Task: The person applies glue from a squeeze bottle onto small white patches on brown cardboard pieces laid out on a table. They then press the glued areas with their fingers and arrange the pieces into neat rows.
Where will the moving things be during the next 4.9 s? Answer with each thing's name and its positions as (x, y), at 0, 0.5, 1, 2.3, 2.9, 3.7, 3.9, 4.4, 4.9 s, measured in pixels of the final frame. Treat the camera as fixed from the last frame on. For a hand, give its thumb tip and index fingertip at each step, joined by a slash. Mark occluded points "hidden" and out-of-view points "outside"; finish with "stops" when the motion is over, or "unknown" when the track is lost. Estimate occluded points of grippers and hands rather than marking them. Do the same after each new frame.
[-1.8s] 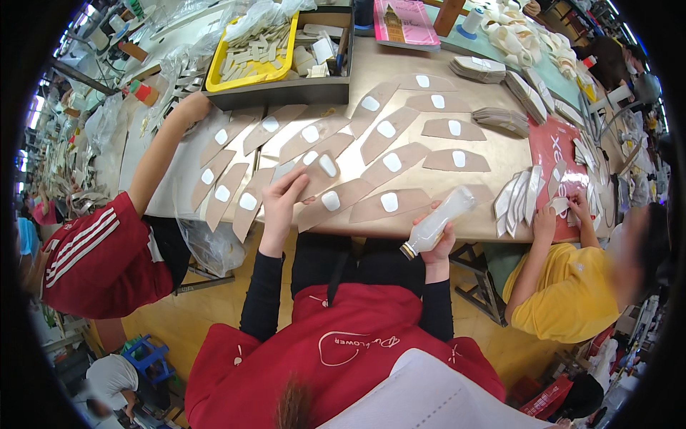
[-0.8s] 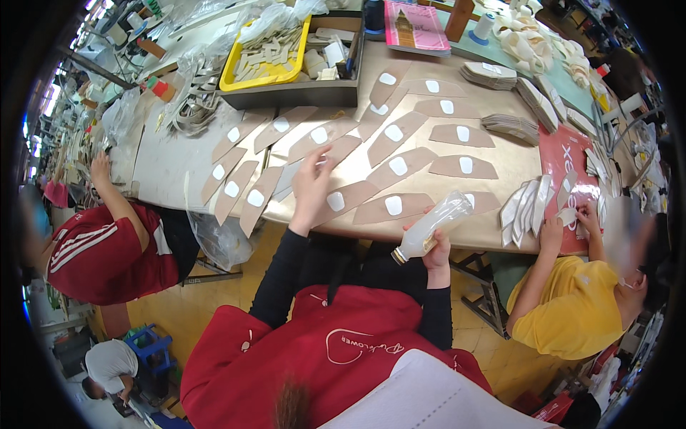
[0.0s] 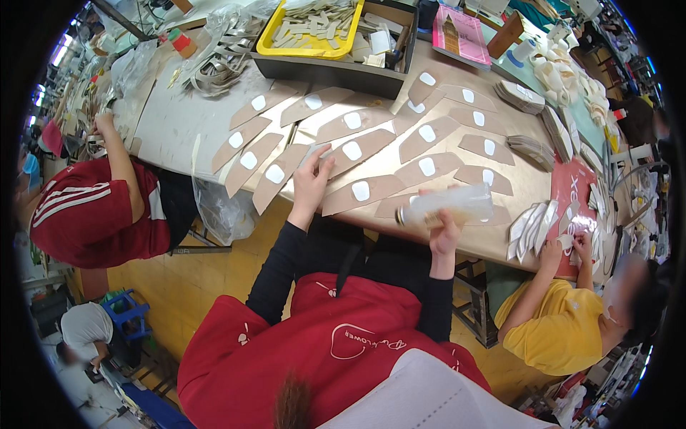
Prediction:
translucent glue squeeze bottle: (448, 206) (349, 130) (356, 129) (369, 137) (435, 142) (478, 228) (485, 237) (490, 248) (496, 256)
brown piece with white patch: (353, 151) (353, 151) (353, 151) (353, 151) (354, 151) (347, 149) (354, 140) (358, 133) (389, 140)
left hand: (333, 162)/(330, 151) (335, 160)/(332, 153) (335, 159)/(333, 152) (336, 159)/(333, 153) (334, 161)/(334, 155) (319, 154)/(321, 151) (324, 140)/(330, 138) (341, 112)/(359, 119) (365, 122)/(382, 122)
right hand: (442, 207)/(449, 184) (334, 145)/(347, 125) (341, 145)/(354, 119) (351, 151)/(364, 122) (421, 141)/(431, 124) (485, 234)/(487, 208) (490, 243)/(491, 215) (498, 254)/(497, 227) (502, 262)/(502, 237)

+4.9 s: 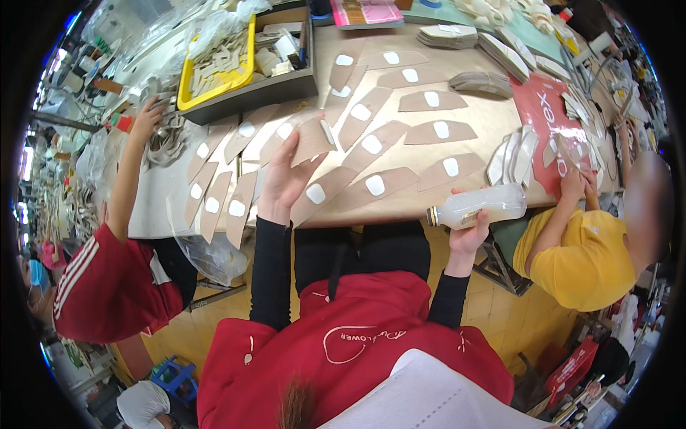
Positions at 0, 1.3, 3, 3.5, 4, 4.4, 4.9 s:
translucent glue squeeze bottle: (479, 207) (484, 213) (290, 149) (298, 152) (303, 135) (308, 127) (304, 126)
brown piece with white patch: (317, 137) (407, 152) stops
left hand: (289, 131)/(310, 122) (368, 160)/(370, 154) (294, 189)/(283, 176) stops
right hand: (486, 211)/(481, 185) (491, 215)/(485, 190) (279, 169)/(282, 138) (288, 172)/(287, 142) (291, 156)/(292, 125) (295, 145)/(300, 123) (295, 146)/(302, 121)

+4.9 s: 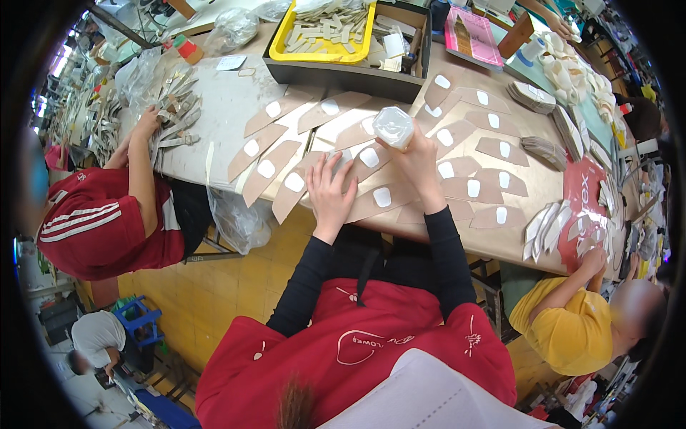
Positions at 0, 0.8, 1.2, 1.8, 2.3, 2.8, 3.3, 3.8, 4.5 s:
translucent glue squeeze bottle: (393, 129) (443, 139) (469, 183) (434, 155) (392, 142) (391, 155) (397, 153) (406, 162) (399, 163)
brown piece with white patch: (370, 158) (373, 158) (348, 148) (323, 134) stops
brown piece with white patch: hidden hidden (372, 157) (372, 157) (381, 170) stops
left hand: (354, 179)/(350, 163) (353, 179)/(347, 171) (328, 166)/(325, 159) (355, 175)/(350, 163) (366, 189)/(365, 184) unknown
right hand: (377, 144)/(392, 123) (418, 141)/(428, 133) (445, 178)/(459, 164) (407, 160)/(415, 148) (375, 155)/(392, 136) (372, 164)/(388, 141) (380, 169)/(391, 145) (387, 174)/(395, 153) (380, 177)/(385, 158)

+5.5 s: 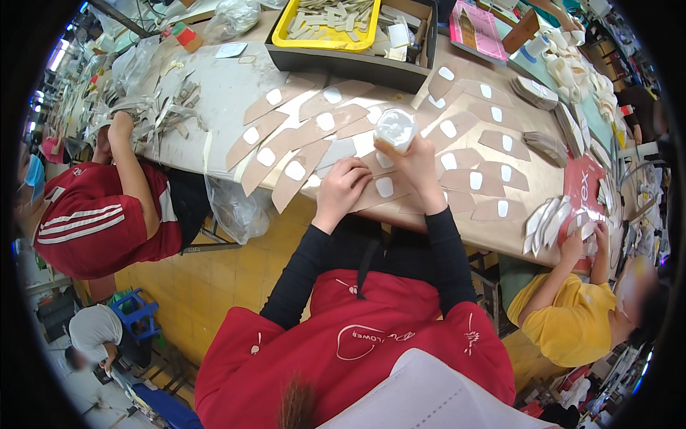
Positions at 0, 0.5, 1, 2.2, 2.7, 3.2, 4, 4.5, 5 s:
translucent glue squeeze bottle: (394, 130) (515, 197) (525, 243) (509, 218) (500, 239) (507, 240) (510, 241) (514, 230) (581, 138)
small grey card: (339, 150) (339, 150) (339, 150) (345, 146) (365, 158) (392, 174) (457, 218) (468, 226) (553, 123)
left hand: (368, 177)/(366, 173) (364, 173)/(363, 164) (341, 158)/(336, 148) (341, 154)/(336, 145) (329, 154)/(331, 146) (370, 174)/(386, 175) (436, 220)/(442, 199) (439, 224)/(448, 217) (330, 155)/(330, 147)
right hand: (374, 147)/(392, 123) (506, 196)/(516, 172) (527, 251)/(530, 224) (515, 223)/(512, 196) (505, 243)/(501, 217) (511, 249)/(509, 216) (508, 247)/(510, 218) (524, 234)/(513, 206) (578, 129)/(581, 132)

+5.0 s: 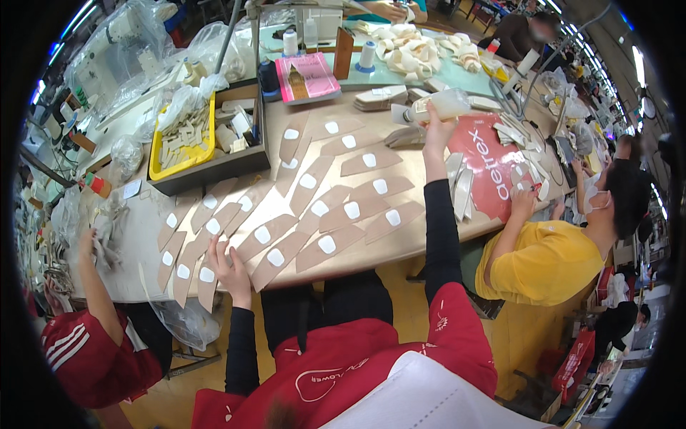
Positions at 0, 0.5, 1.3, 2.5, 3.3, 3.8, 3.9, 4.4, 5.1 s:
translucent glue squeeze bottle: (439, 106) (413, 98) (415, 100) (409, 102) stops
brown piece with white patch: (263, 235) (263, 235) (263, 235) (263, 235) (228, 237) (214, 242) (215, 241) stops
small grey card: (400, 114) (392, 122) stops
left hand: (230, 251)/(227, 244) (232, 255)/(232, 249) (234, 256)/(234, 250) (260, 249)/(249, 239) (230, 258)/(222, 247) (219, 261)/(211, 253) stops
right hand: (430, 101)/(437, 101) (399, 105)/(415, 105) (402, 107)/(421, 103) (278, 234)/(267, 219) (280, 232)/(272, 215) (281, 231)/(276, 216) (280, 228)/(276, 212) (278, 233)/(272, 218) (275, 231)/(270, 214)

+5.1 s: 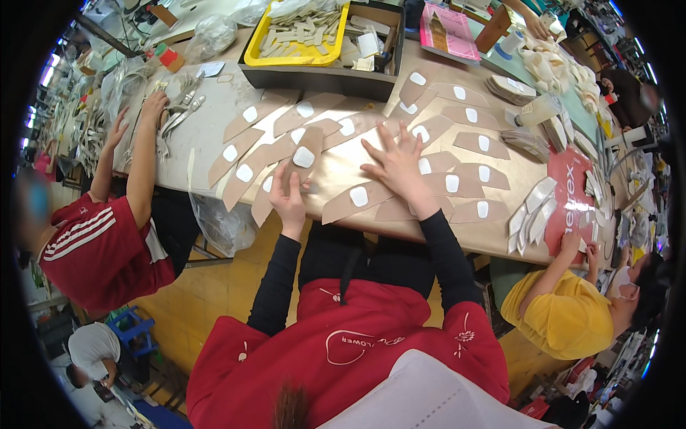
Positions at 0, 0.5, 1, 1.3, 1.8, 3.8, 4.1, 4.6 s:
brown piece with white patch: (304, 156) (306, 155) (307, 156) (307, 156) (307, 156) (337, 165) stops
left hand: (294, 174)/(288, 161) (294, 173)/(290, 161) (295, 174)/(290, 162) (295, 174)/(291, 162) (295, 174)/(291, 162) (311, 172)/(309, 159) stops
right hand: (363, 167)/(364, 147) (364, 175)/(363, 154) (372, 172)/(370, 147) (367, 184)/(364, 163) (372, 172)/(371, 150) (482, 238)/(485, 240) (478, 233)/(481, 236) (490, 218)/(497, 207)

